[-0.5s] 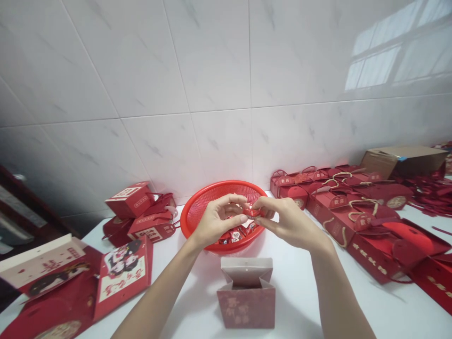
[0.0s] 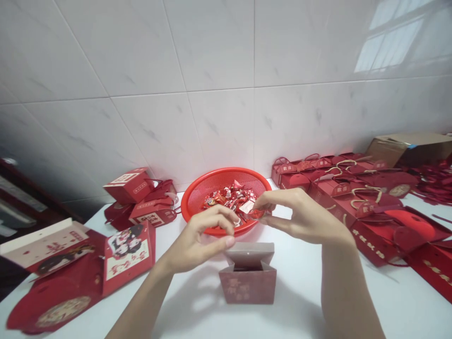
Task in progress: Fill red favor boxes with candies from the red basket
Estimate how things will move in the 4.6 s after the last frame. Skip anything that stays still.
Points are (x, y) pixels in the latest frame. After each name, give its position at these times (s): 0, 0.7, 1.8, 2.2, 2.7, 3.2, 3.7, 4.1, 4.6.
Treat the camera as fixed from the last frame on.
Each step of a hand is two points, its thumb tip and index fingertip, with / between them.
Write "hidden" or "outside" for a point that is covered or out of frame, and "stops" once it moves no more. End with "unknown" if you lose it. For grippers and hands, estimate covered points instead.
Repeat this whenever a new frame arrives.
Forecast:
red floral favor box with gold characters: (249, 278) (248, 277) (252, 292) (247, 276) (247, 269) (231, 258) (232, 276) (234, 269) (233, 264)
small red wrapped candy: (254, 215) (251, 220) (259, 279) hidden hidden hidden hidden hidden hidden
left hand: (235, 238)/(235, 240) (238, 278)/(242, 250) (245, 325)/(257, 267) (242, 273)/(250, 246) (230, 253)/(242, 233) (210, 223)/(207, 198) (218, 230)/(219, 210) (218, 232)/(220, 217) (215, 223)/(219, 217)
right hand: (260, 219)/(253, 218) (258, 227)/(252, 222) (272, 277)/(264, 283) (271, 258)/(265, 249) (266, 244)/(251, 220) (239, 216)/(246, 208) (238, 219)/(244, 212) (237, 215)/(239, 212) (239, 213)/(242, 214)

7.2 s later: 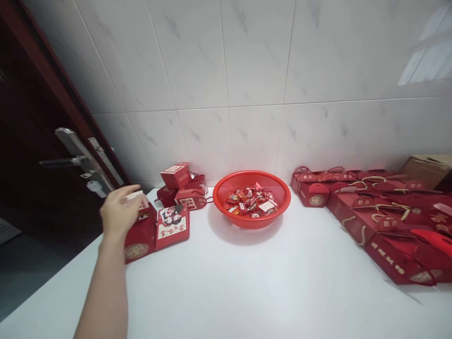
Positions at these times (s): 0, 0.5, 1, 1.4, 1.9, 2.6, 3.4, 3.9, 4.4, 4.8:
cream and red cartoon couple favor box: (140, 205) (142, 197) (144, 190) (227, 219) (251, 245) (251, 252) stops

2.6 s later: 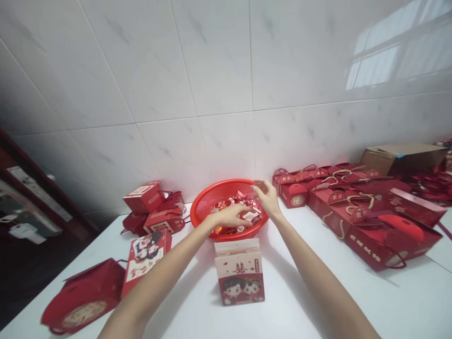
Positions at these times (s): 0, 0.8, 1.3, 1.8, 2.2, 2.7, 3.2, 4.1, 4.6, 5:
bunch of red and white wrapped candies: hidden hidden hidden hidden (250, 187) (258, 187) (259, 187) (259, 187) (256, 189) (256, 189)
left hand: (251, 225)/(256, 216) (227, 202)/(239, 198) (231, 208)/(240, 205) unknown
right hand: (253, 185)/(253, 183) (252, 190)/(251, 187) (253, 190)/(252, 187) (255, 191)/(254, 186) (251, 187)/(251, 186) (257, 182)/(261, 185) stops

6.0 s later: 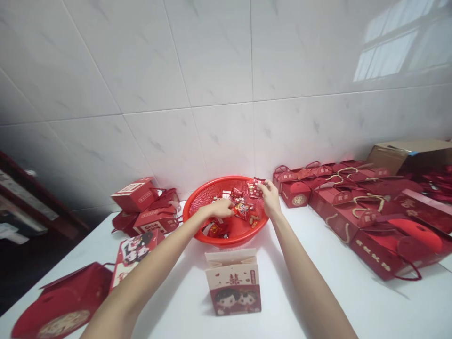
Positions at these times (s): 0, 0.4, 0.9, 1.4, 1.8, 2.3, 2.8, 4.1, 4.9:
bunch of red and white wrapped candies: (255, 188) (254, 189) (255, 189) (254, 189) (254, 189) (254, 190) (243, 198) (236, 247) (231, 253)
left hand: (230, 215)/(228, 218) (220, 242)/(218, 242) (222, 237)/(228, 240) (222, 225)/(230, 228) (229, 220)/(238, 216) (235, 215)/(232, 218) (218, 200)/(227, 197) (227, 263)/(227, 258) (230, 278)/(232, 252)
right hand: (257, 183)/(261, 187) (257, 184)/(260, 187) (256, 183)/(260, 187) (256, 183)/(259, 188) (256, 184)/(258, 187) (255, 183)/(259, 187) (248, 189)/(251, 187) (244, 237)/(241, 228) (229, 257)/(225, 261)

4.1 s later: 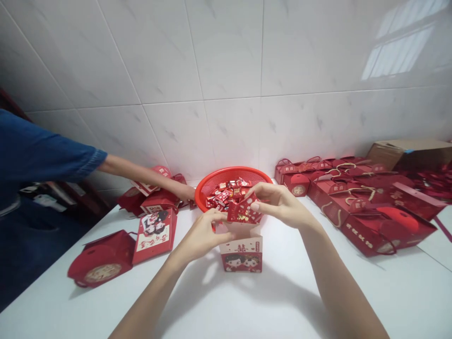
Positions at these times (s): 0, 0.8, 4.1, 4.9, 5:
cream and red cartoon couple favor box: (242, 250) (242, 250) (245, 246) (247, 242) (248, 242)
left hand: (235, 230)/(234, 228) (237, 241)/(238, 223) unknown
right hand: (251, 203)/(249, 198) (238, 220)/(235, 223) (256, 220)/(249, 208) (259, 226)/(251, 220) (260, 225)/(252, 221)

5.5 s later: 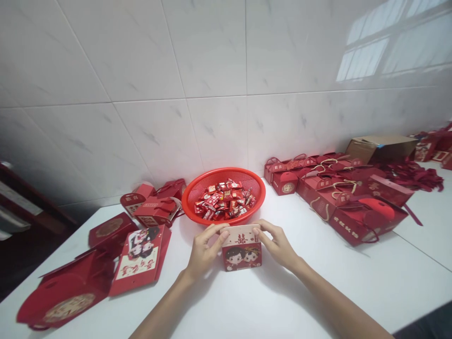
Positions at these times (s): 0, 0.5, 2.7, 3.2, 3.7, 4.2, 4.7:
cream and red cartoon couple favor box: (242, 249) (285, 233) hidden hidden (397, 209) stops
dark red favor box with gold emblem and cord handle: (66, 292) (66, 292) hidden hidden (179, 283) (246, 257) (238, 257)
left hand: (227, 232)/(229, 226) (236, 248)/(236, 243) unknown
right hand: (255, 227)/(249, 235) (308, 218)/(300, 222) (249, 285)/(243, 289) (250, 274)/(247, 281) (246, 275)/(243, 261) (264, 264)/(253, 229) (253, 251)/(250, 234)

